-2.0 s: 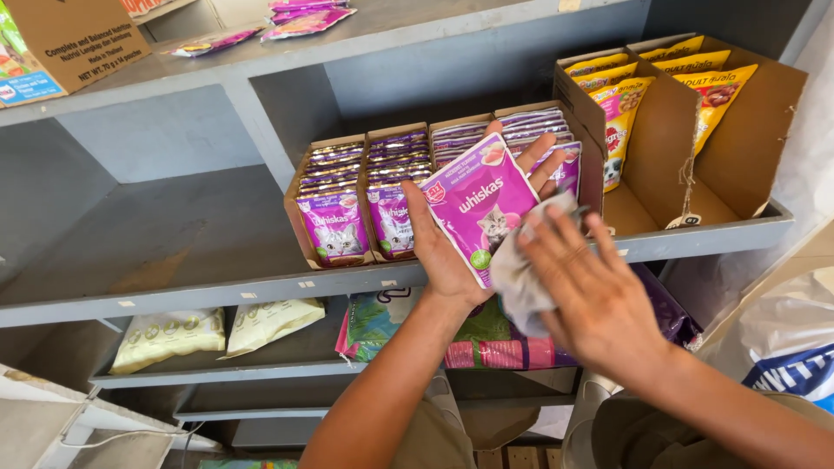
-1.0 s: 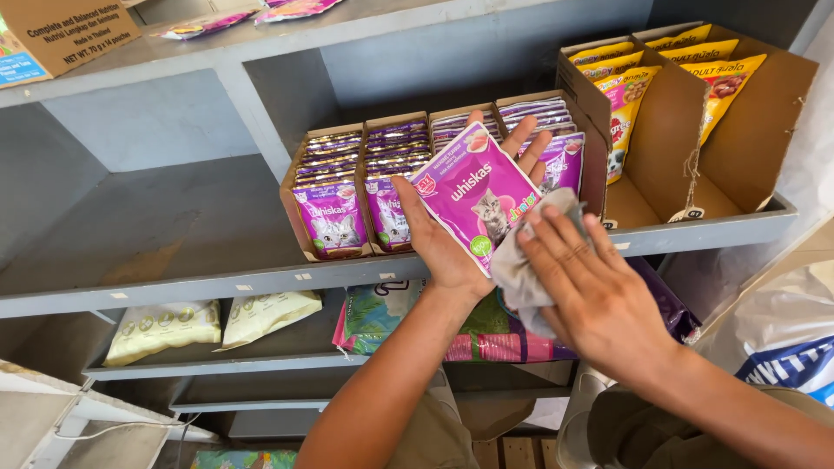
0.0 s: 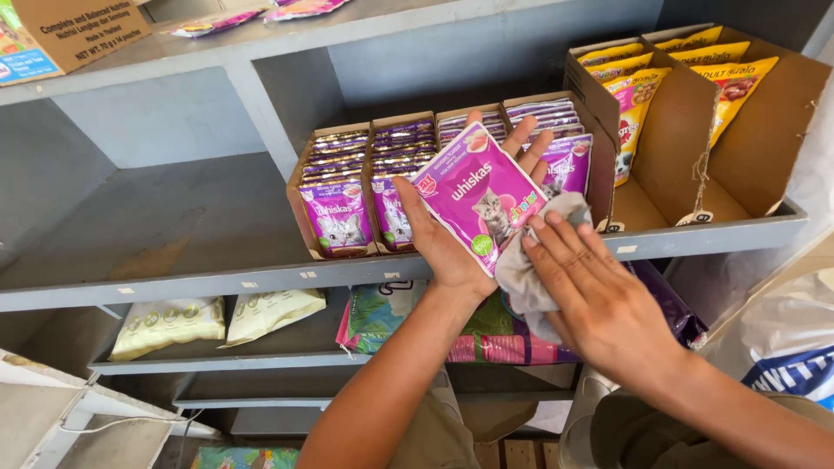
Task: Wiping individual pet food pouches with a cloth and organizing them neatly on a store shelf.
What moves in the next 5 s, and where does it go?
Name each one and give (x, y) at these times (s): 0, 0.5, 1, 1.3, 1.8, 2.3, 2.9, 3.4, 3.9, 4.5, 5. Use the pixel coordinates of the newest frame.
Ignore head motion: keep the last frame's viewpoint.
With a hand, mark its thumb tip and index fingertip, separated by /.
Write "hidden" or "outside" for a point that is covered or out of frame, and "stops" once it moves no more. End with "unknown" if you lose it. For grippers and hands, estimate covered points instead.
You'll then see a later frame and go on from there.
purple Whiskas kitten pouch: (480, 198) (476, 199) (492, 204) (528, 189) (530, 198) (583, 184) (541, 192) (530, 205) (529, 212) (513, 195) (486, 203)
grey-white wiping cloth: (534, 271) (525, 292) (627, 225) (536, 262) (566, 242) (549, 264) (536, 265) (559, 259) (557, 262) (530, 271) (546, 253)
left hand: (394, 178)/(479, 110) (389, 180)/(474, 113) (407, 174)/(500, 111) (450, 169)/(606, 169) (520, 194)/(574, 185) (508, 211)/(596, 163) (505, 209)/(575, 145) (523, 199)/(596, 160) (569, 240)/(603, 169) (452, 176)/(537, 122) (408, 175)/(490, 118)
right hand: (549, 304)/(532, 236) (542, 323)/(524, 255) (626, 230)/(634, 201) (499, 326)/(491, 265) (546, 258)/(550, 194) (525, 301)/(517, 241) (522, 306)/(516, 239) (545, 275)/(546, 210) (548, 275)/(551, 208) (526, 298)/(516, 238) (554, 262)/(548, 201)

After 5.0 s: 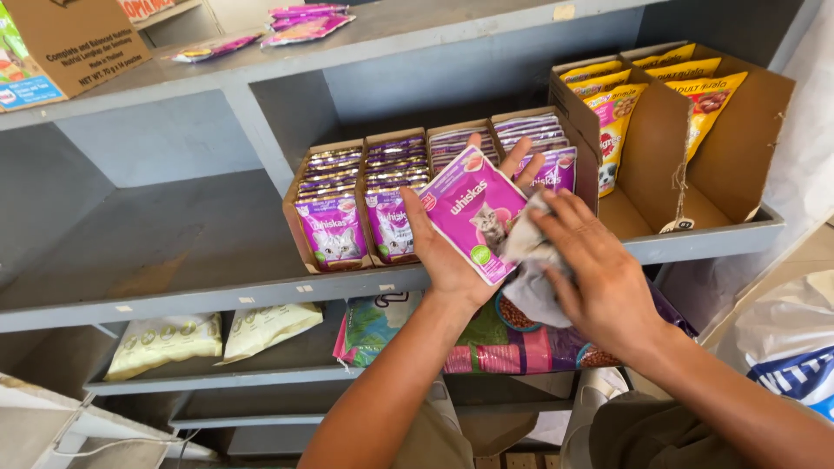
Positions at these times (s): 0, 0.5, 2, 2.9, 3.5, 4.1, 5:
purple Whiskas kitten pouch: (477, 214) (538, 198) (551, 190) (575, 163) (524, 193) (528, 189) (514, 189)
grey-white wiping cloth: (537, 261) (591, 254) (550, 247) (562, 241) (559, 240) (549, 249) (526, 266)
left hand: (401, 189)/(479, 133) (480, 181)/(484, 160) (502, 208)/(557, 211) (547, 198)/(608, 185) (482, 194)/(569, 186) (490, 195)/(590, 169) (454, 185)/(541, 140)
right hand: (545, 269)/(537, 210) (591, 230)/(591, 225) (528, 306)/(514, 249) (546, 267)/(548, 202) (550, 256)/(557, 191) (542, 270)/(539, 200) (521, 303)/(505, 246)

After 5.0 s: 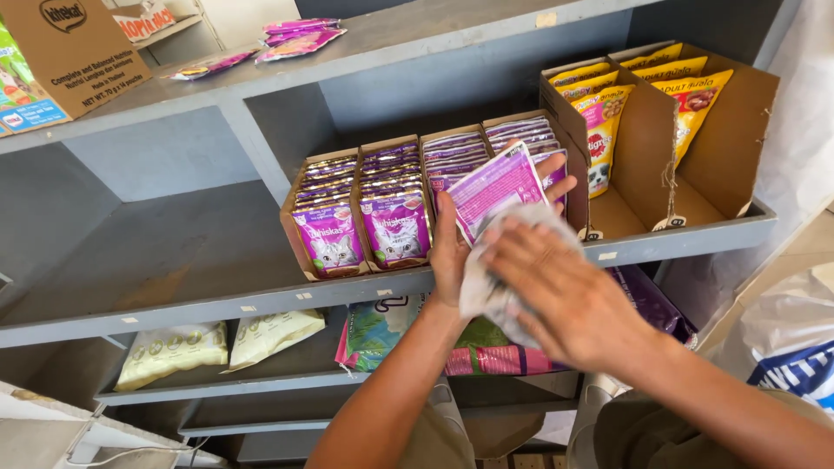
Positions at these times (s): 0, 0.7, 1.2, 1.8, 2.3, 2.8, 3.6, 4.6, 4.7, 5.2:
purple Whiskas kitten pouch: (498, 195) (483, 198) (471, 200) (465, 201) (468, 199) (468, 200) (528, 203) (516, 189) (507, 196) (515, 191)
grey-white wiping cloth: (511, 271) (511, 271) (524, 282) (533, 263) (513, 288) (518, 285) (522, 273) (520, 260) (532, 251) (517, 265)
left hand: (439, 193)/(523, 147) (409, 191)/(501, 145) (386, 193)/(471, 133) (385, 193)/(465, 133) (384, 196)/(464, 133) (385, 196)/(461, 137) (482, 186)/(574, 193) (479, 202)/(547, 192) (478, 197)/(530, 179) (469, 193)/(556, 174)
right hand: (507, 307)/(489, 252) (505, 326)/(481, 276) (523, 305)/(513, 250) (534, 278)/(533, 227) (512, 323)/(499, 269) (522, 315)/(501, 266) (537, 316)/(494, 270) (525, 282)/(510, 220) (535, 262)/(537, 200) (517, 307)/(495, 247)

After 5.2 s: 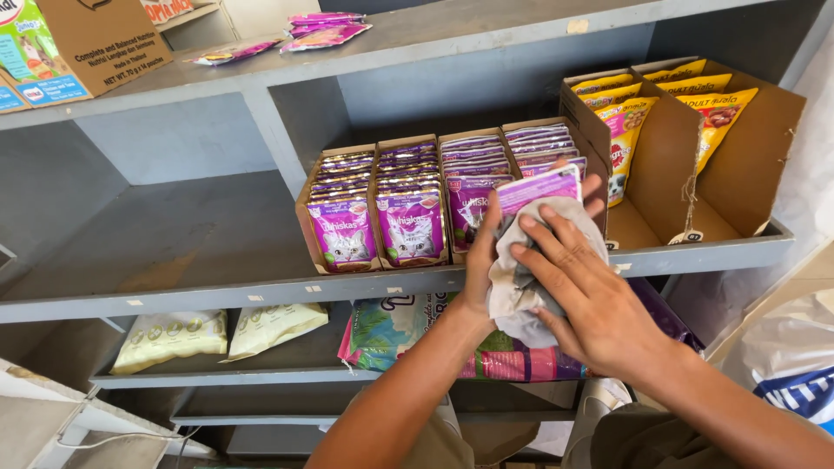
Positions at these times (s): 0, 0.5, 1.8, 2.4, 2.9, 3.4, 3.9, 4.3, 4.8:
purple Whiskas kitten pouch: (537, 194) (540, 200) hidden (507, 235) (473, 180) (476, 214) (490, 219) (493, 216) (496, 213)
grey-white wiping cloth: (537, 267) (556, 278) (572, 237) (570, 297) (532, 323) (525, 337) (498, 329) (495, 302) (496, 304)
left hand: (491, 193)/(578, 180) (486, 196)/(536, 148) (503, 213)/(572, 205) (525, 231)/(525, 172) (457, 182)/(489, 165) (463, 194)/(481, 189) (477, 245)/(502, 154) (469, 252)/(479, 164) (477, 185)/(489, 151)
right hand: (533, 309)/(517, 247) (532, 292)/(560, 204) (559, 289)/(535, 218) (535, 279)/(541, 253) (542, 362)/(527, 301) (541, 371)/(513, 303) (533, 354)/(500, 292) (518, 329)/(503, 252) (522, 324)/(509, 265)

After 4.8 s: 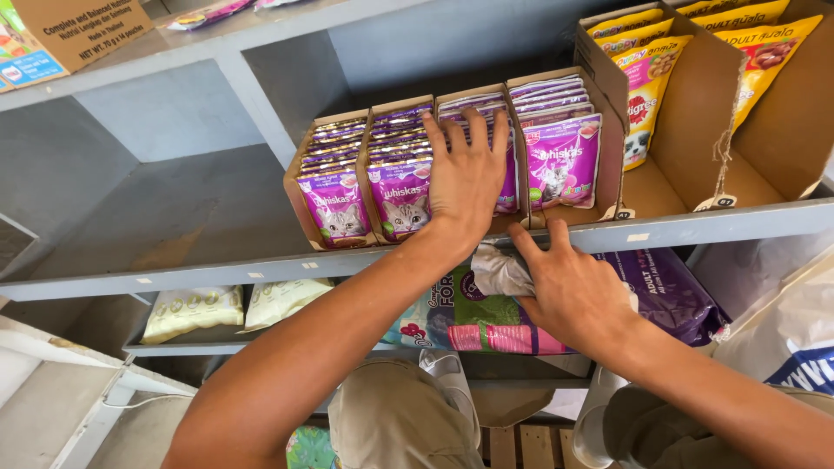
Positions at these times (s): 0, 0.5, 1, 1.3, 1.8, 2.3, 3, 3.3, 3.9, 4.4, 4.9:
purple Whiskas kitten pouch: (506, 176) (409, 139) stops
grey-white wiping cloth: (503, 272) (505, 272) (516, 271) (518, 271) (517, 277) (496, 264) (561, 224) (538, 250) (626, 139) (521, 182) (521, 206)
purple Whiskas kitten pouch: hidden outside outside outside outside outside (534, 150) (547, 144) (497, 166) (504, 148) (511, 131)
left hand: (482, 145)/(494, 107) (484, 207)/(500, 109) outside outside outside outside (526, 104)/(541, 98) (538, 140)/(577, 72) (436, 124)/(548, 110) (480, 156)/(521, 124) (493, 137)/(579, 120)
right hand: (531, 293)/(518, 231) (530, 294)/(521, 222) (531, 294)/(521, 219) (536, 300)/(521, 227) (542, 297)/(518, 230) (509, 290)/(498, 213) (526, 221)/(553, 174) (521, 245)/(532, 203) (592, 145)/(702, 84) (507, 219)/(503, 155) (500, 246)/(482, 197)

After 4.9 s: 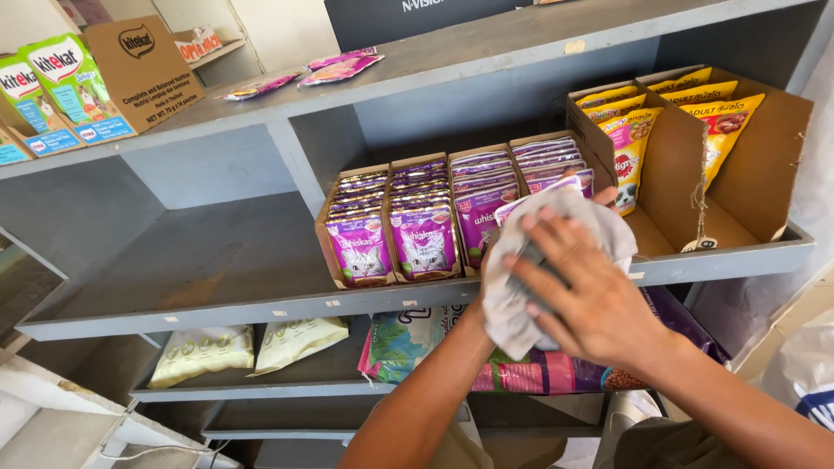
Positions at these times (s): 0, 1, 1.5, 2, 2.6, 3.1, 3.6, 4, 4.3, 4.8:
grey-white wiping cloth: (547, 267) (547, 270) (553, 263) (545, 269) (540, 260) (530, 275) (542, 257) (532, 276) (534, 272) (543, 255)
purple Whiskas kitten pouch: (534, 198) (547, 200) (544, 199) (541, 197) (518, 205) (551, 201) (516, 211) (542, 203) (528, 200) hidden
left hand: (515, 202)/(595, 188) (528, 215)/(588, 202) (523, 219)/(593, 210) (530, 214)/(610, 205) (493, 213)/(570, 190) (506, 210)/(591, 199) (511, 234)/(537, 211) (519, 222)/(603, 203) (506, 219)/(607, 210) (529, 213)/(593, 209)
right hand: (527, 306)/(510, 258) (518, 316)/(505, 259) (537, 292)/(529, 233) (526, 303)/(519, 245) (532, 281)/(537, 219) (514, 307)/(505, 247) (538, 276)/(538, 218) (514, 312)/(509, 254) (522, 298)/(520, 241) (541, 269)/(541, 212)

